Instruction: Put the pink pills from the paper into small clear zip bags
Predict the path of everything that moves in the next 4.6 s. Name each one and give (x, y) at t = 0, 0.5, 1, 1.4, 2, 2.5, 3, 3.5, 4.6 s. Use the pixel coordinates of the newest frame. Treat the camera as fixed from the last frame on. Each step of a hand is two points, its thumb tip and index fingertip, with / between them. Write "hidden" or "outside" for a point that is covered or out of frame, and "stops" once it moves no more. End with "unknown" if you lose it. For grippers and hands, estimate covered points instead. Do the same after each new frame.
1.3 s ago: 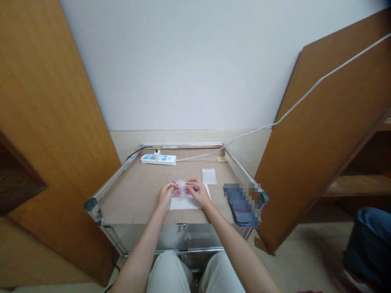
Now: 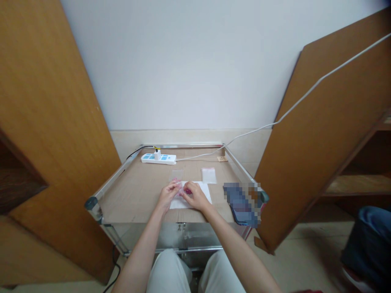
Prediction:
left hand: (180, 187)/(182, 187) (181, 188)/(181, 189) (183, 190)/(183, 190) (183, 190)/(182, 192) (181, 189)/(179, 192) (182, 188)/(180, 192) (176, 188)/(174, 184) (175, 187)/(172, 177) (188, 196)/(188, 179)
right hand: (182, 194)/(184, 192) (186, 190)/(184, 193) (185, 190)/(183, 194) (184, 191)/(184, 195) (187, 189)/(188, 192) (186, 192)/(180, 186) (189, 187)/(184, 184) stops

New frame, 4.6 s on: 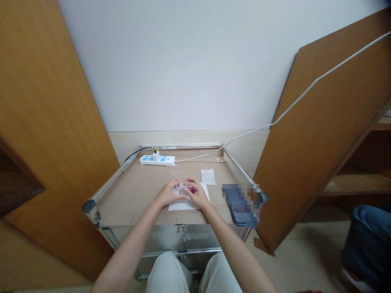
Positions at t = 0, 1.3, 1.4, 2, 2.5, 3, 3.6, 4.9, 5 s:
small clear zip bag: (181, 190) (185, 189) (185, 189) (185, 188) (183, 182) (183, 188) (183, 192) (181, 199) (181, 199)
left hand: (186, 198)/(187, 181) (188, 197)/(190, 184) (189, 196)/(189, 184) (190, 192)/(187, 177) (186, 185)/(182, 171) (184, 184)/(185, 185) (182, 187)/(184, 187) stops
right hand: (187, 189)/(184, 185) (194, 181)/(186, 183) (195, 181)/(187, 182) (195, 180)/(190, 180) (191, 183)/(189, 184) (192, 183)/(190, 183) (190, 184)/(188, 185) (186, 189)/(185, 191) (186, 190)/(185, 191)

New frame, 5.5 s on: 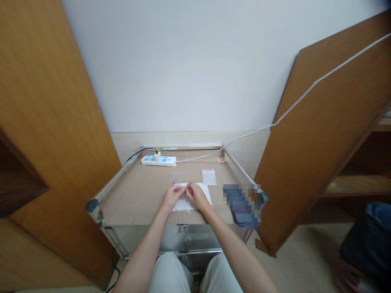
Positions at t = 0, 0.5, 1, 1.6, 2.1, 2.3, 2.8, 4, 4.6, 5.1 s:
small clear zip bag: (183, 199) (183, 198) (184, 197) (184, 195) (184, 186) (184, 185) (185, 185) (206, 176) stops
left hand: (185, 189)/(186, 189) (184, 188)/(185, 186) (182, 188)/(183, 185) (181, 186)/(181, 182) (182, 188)/(184, 187) (183, 189)/(184, 186) (181, 186)/(179, 181) (177, 186)/(176, 182) (177, 186)/(177, 184) (172, 185)/(171, 182)
right hand: (187, 191)/(187, 192) (189, 187)/(188, 189) (191, 187)/(189, 189) (191, 186)/(187, 187) (195, 183)/(191, 183) (195, 182)/(192, 181) (191, 186)/(189, 181) (212, 177)/(209, 173) (200, 179)/(197, 176) (201, 182)/(197, 180)

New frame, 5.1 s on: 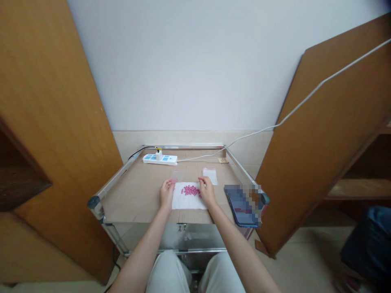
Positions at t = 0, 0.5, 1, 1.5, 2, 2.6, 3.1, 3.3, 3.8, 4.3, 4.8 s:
small clear zip bag: (178, 176) (178, 176) (179, 174) (178, 171) (182, 181) (183, 183) stops
left hand: (174, 183)/(173, 180) (176, 184)/(176, 176) (178, 181)/(180, 178) (172, 174)/(173, 173) (174, 180)/(170, 178) (176, 183)/(177, 183) (181, 185)/(177, 180) (183, 186)/(181, 186) (183, 186)/(183, 185) (184, 188)/(184, 189) (180, 188)/(181, 188)
right hand: (202, 181)/(198, 180) (203, 181)/(199, 179) (203, 181)/(199, 180) (203, 181)/(199, 179) (202, 180)/(199, 177) (193, 184)/(190, 185) (189, 187)/(187, 187) (187, 189)/(187, 188) (187, 189)/(186, 189) (186, 190)/(186, 191) (190, 189)/(188, 187)

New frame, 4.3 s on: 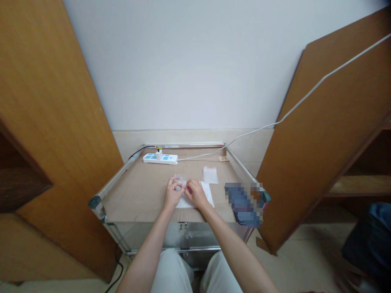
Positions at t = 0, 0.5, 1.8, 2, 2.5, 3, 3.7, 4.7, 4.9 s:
small clear zip bag: (180, 181) (181, 183) (181, 187) (182, 187) (183, 187) (182, 186) (181, 187) (186, 187) (187, 186)
left hand: (183, 187)/(184, 188) (180, 187)/(181, 187) (181, 189)/(178, 174) (186, 192)/(186, 175) (189, 196)/(190, 179) (186, 195)/(188, 180) (186, 193)/(186, 181) (193, 195)/(194, 185) (193, 195)/(194, 185)
right hand: (186, 189)/(186, 190) (189, 188)/(187, 186) (187, 187)/(188, 179) (187, 187)/(187, 180) (189, 187)/(187, 182) (188, 187)/(186, 183) (203, 178)/(196, 177) (195, 182)/(189, 181) (195, 182)/(189, 181)

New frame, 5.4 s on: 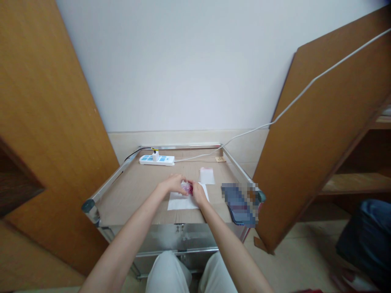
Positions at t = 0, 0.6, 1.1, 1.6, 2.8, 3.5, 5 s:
left hand: (187, 196)/(187, 184) (185, 192)/(182, 177) (183, 191)/(180, 177) (183, 192)/(183, 180) (185, 192)/(185, 182) (187, 194)/(188, 184) (181, 175)/(183, 174)
right hand: (194, 181)/(187, 181) (190, 186)/(184, 184) (184, 189)/(181, 188) (183, 189)/(180, 190) (197, 178)/(190, 178) (192, 182)/(186, 187) (191, 181)/(187, 188)

